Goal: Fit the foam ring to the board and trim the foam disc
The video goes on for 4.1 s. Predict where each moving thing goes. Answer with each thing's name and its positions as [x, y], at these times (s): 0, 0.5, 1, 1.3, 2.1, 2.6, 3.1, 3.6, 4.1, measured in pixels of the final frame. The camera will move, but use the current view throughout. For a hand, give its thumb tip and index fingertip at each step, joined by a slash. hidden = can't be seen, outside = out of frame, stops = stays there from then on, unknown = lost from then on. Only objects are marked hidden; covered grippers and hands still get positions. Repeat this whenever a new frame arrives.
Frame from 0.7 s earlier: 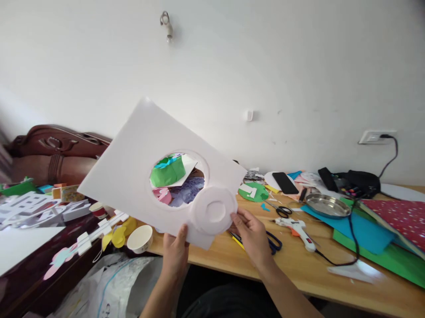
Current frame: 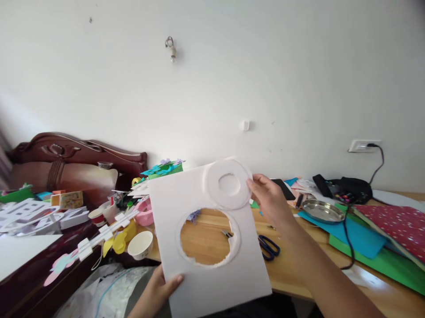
white foam board with round hole: [207, 238] [210, 245] [204, 251] [202, 255] [204, 256] [198, 253] [183, 250] [191, 257] [189, 242]
white foam ring: [228, 184] [219, 195] [213, 198] [213, 198] [215, 203] [209, 200] [206, 201] [211, 207] [199, 193]
left hand: [181, 270]/[181, 263] [173, 213]/[162, 189] [208, 225]/[211, 190] [210, 220]/[215, 192] [207, 225]/[214, 194] [198, 216]/[203, 188] [192, 218]/[204, 197] [200, 228]/[204, 203] [191, 211]/[192, 188]
right hand: [248, 180]/[246, 179] [234, 185]/[233, 179] [228, 188]/[226, 182] [229, 187]/[227, 180] [229, 193]/[227, 186] [226, 210]/[234, 190] [228, 224]/[229, 205] [226, 216]/[225, 205] [229, 220]/[230, 206]

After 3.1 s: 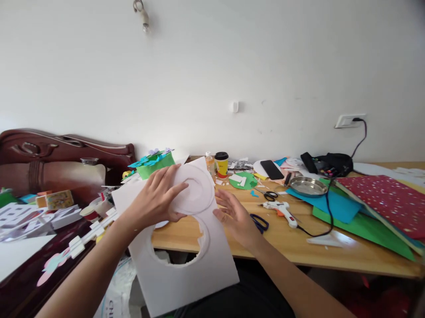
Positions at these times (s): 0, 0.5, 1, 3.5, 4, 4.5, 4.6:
white foam board with round hole: [178, 237] [186, 242] [183, 229] [161, 156] stops
white foam ring: [193, 190] [199, 195] [186, 182] [203, 225] [207, 214] [193, 216] [201, 216]
white foam disc: [260, 167] [260, 167] [260, 167] hidden [261, 165] [271, 161] [252, 202]
left hand: [181, 208]/[189, 186] [189, 217]/[191, 192] [180, 201]/[179, 178] [203, 240]/[210, 228] [204, 229]/[212, 216] [190, 218]/[189, 208] [189, 217]/[192, 210]

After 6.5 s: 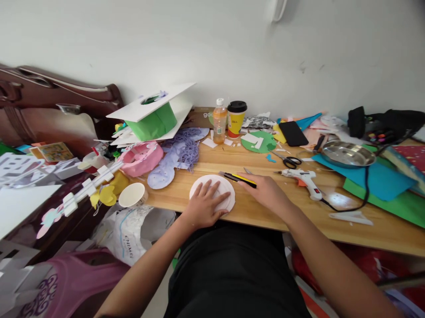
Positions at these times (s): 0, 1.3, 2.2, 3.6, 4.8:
white foam ring: [216, 194] [221, 187] [221, 184] [217, 190] [219, 186]
yellow and black utility knife: [241, 179] [238, 174] [254, 165] [233, 164] [233, 164]
left hand: [227, 213]/[230, 194] [233, 200]/[235, 184] [231, 199]/[234, 179] [225, 196]/[231, 185] [224, 193]/[230, 179]
right hand: [241, 183]/[235, 175] [240, 175]/[234, 168] [250, 165]/[250, 163] [229, 204]/[220, 191] [286, 133]/[289, 128]

